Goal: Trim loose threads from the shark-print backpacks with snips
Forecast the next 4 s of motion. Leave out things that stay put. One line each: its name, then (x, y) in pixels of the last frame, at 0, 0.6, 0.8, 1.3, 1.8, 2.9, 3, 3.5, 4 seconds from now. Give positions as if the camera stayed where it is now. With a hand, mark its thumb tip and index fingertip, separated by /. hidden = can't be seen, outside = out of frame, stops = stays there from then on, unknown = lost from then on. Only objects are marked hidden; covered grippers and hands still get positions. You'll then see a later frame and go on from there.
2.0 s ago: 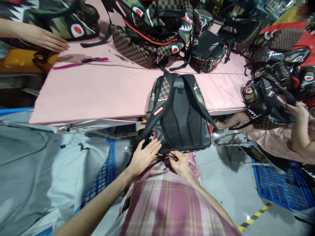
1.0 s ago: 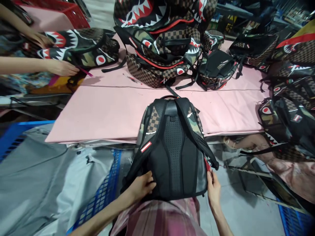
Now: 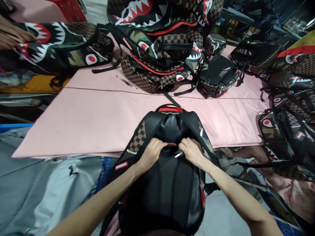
small black thread snips: (179, 154) (177, 152) (176, 151) (174, 149) (175, 147) (178, 144) hidden hidden hidden
left hand: (162, 148)/(168, 145) (161, 160)/(172, 155) (158, 164)/(171, 158) (158, 166)/(170, 157) (162, 160)/(169, 154) (161, 140)/(163, 144) (163, 140)/(163, 143) (173, 159)/(168, 162) (172, 160)/(172, 161)
right hand: (181, 146)/(180, 149) (180, 139)/(174, 136) (181, 135)/(177, 135) (175, 150)/(174, 149) (173, 149)/(172, 148) (175, 147)/(176, 145) (173, 146)/(174, 146) (184, 137)/(183, 136) unknown

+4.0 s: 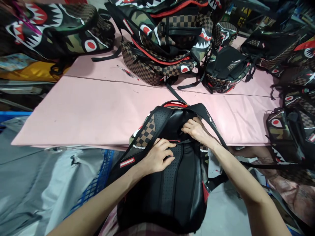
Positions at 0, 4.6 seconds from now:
checkered camo shark-print backpack: (165, 168) (84, 115)
checkered camo shark-print backpack: (227, 68) (262, 138)
left hand: (173, 157)/(172, 158) (141, 162)/(145, 154)

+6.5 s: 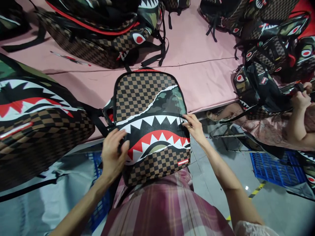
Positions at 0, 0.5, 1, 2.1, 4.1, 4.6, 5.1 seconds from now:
checkered camo shark-print backpack: (152, 125) (150, 121) (153, 123) (137, 110) hidden (144, 104) (151, 97)
small black thread snips: (185, 119) (182, 128) (189, 152) (189, 101) (189, 101) (189, 101) hidden
left hand: (128, 143)/(128, 133) (171, 120)/(174, 118) (180, 120)/(174, 114) (165, 125)/(175, 117) unknown
right hand: (185, 124)/(183, 118) (181, 127)/(178, 125) (186, 152)/(181, 150) unknown

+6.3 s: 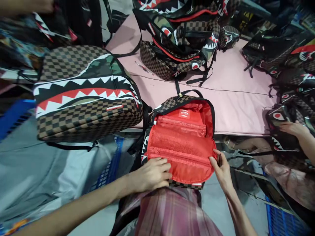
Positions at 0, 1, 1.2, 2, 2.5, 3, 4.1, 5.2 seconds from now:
checkered camo shark-print backpack: (180, 140) (178, 151) (179, 151) (182, 135) (191, 138) (204, 142) (197, 144) (203, 135)
small black thread snips: (219, 159) (196, 129) (198, 131) hidden hidden (233, 143) hidden hidden
left hand: (172, 180)/(172, 176) (174, 143)/(169, 147) (169, 133)/(166, 137) (197, 97)/(200, 96) unknown
right hand: (211, 157)/(213, 152) (196, 132)/(197, 129) (198, 133)/(199, 131) (208, 122)/(204, 120) unknown

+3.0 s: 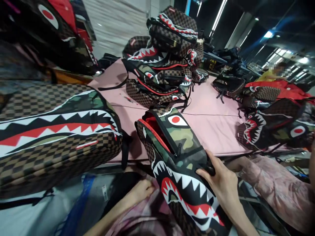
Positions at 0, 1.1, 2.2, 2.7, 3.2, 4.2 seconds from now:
checkered camo shark-print backpack: (181, 172) (175, 176) (181, 163) (169, 174) (177, 173) (176, 172)
small black thread snips: (207, 168) hidden hidden (194, 128) hidden hidden
left hand: (157, 181)/(153, 190) (174, 173)/(167, 169) (171, 99)/(170, 102) (174, 107)/(172, 109) (157, 153)/(155, 152) (156, 136)/(157, 137)
right hand: (201, 166)/(208, 150) (195, 179)/(204, 164) (214, 167)/(213, 171) (192, 124)/(193, 123) (201, 130)/(201, 126) (158, 212)/(156, 218)

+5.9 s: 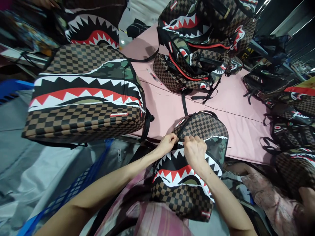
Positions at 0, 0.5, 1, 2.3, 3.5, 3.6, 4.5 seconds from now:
checkered camo shark-print backpack: (190, 167) (191, 167) (191, 165) (192, 192) (194, 172) (194, 172) (191, 168)
small black thread snips: (182, 142) (189, 141) (186, 158) (203, 215) outside outside (216, 205)
left hand: (178, 139)/(176, 142) (176, 138)/(174, 141) (169, 136)/(168, 139) (205, 193)/(222, 183) (203, 214)/(195, 222) (199, 210)/(197, 221) (189, 209)/(192, 211)
right hand: (187, 141)/(186, 144) (188, 142)/(188, 141) (184, 159)/(185, 156) (205, 213)/(196, 206) outside outside (221, 207)/(223, 204)

